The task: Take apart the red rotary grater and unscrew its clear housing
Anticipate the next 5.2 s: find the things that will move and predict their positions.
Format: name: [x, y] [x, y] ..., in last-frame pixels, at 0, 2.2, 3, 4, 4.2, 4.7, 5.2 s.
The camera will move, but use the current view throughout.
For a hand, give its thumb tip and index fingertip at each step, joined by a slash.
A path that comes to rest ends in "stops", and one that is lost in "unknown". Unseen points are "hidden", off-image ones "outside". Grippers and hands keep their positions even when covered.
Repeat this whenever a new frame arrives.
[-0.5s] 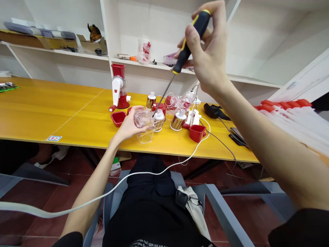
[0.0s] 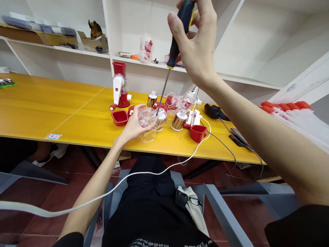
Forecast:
right hand: [172, 14]/[178, 17] [184, 2]/[184, 13] outside/[180, 2] outside/[177, 10] outside/[176, 8] outside/[179, 6] outside/[183, 6]

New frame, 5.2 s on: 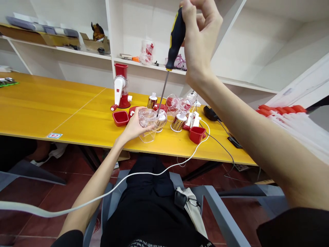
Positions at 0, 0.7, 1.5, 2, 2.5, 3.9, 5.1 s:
black and yellow screwdriver: [170, 64] [173, 64] [173, 64] [173, 64] [172, 64] [182, 70] [205, 77]
right hand: [186, 3]/[184, 14] [189, 9]/[179, 15] [186, 9]/[178, 12] [190, 12]/[180, 10] [189, 17]/[181, 8] [188, 40]/[194, 37] [240, 34]/[246, 42]

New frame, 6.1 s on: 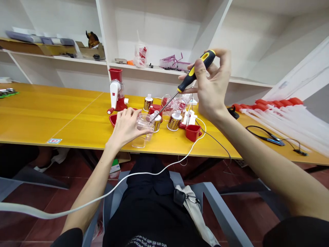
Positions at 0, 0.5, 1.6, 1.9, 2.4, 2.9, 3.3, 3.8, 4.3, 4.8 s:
black and yellow screwdriver: [182, 87] [184, 86] [182, 74] [171, 75] [171, 73] [171, 74] [162, 72] [159, 71] [161, 70] [165, 70]
clear plastic grater housing: [142, 129] [145, 128] [149, 127] stops
left hand: [151, 131]/[142, 111] [148, 128]/[143, 115] [150, 130]/[148, 112] [150, 129]/[149, 112] [150, 129]/[151, 115] stops
right hand: [194, 57]/[205, 59] [196, 62]/[205, 63] [200, 31]/[213, 33] [183, 34]/[196, 29] [180, 33]/[193, 27] [181, 36]/[194, 30] [169, 31]/[172, 10] [166, 23]/[172, 12] [166, 22]/[173, 16] [165, 36]/[177, 21]

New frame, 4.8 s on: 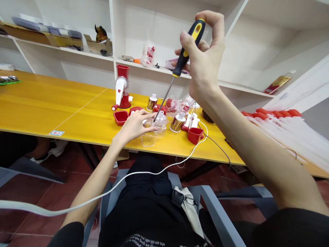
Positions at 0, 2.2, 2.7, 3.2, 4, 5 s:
black and yellow screwdriver: [178, 70] hidden hidden [200, 76] [225, 120] [226, 121]
clear plastic grater housing: [154, 126] [155, 127] [153, 125] [148, 123] [154, 126] [153, 124]
left hand: [156, 128]/[157, 114] [155, 130]/[154, 113] [154, 128]/[152, 112] [148, 125]/[150, 112] [157, 128]/[158, 117] [160, 130]/[162, 107]

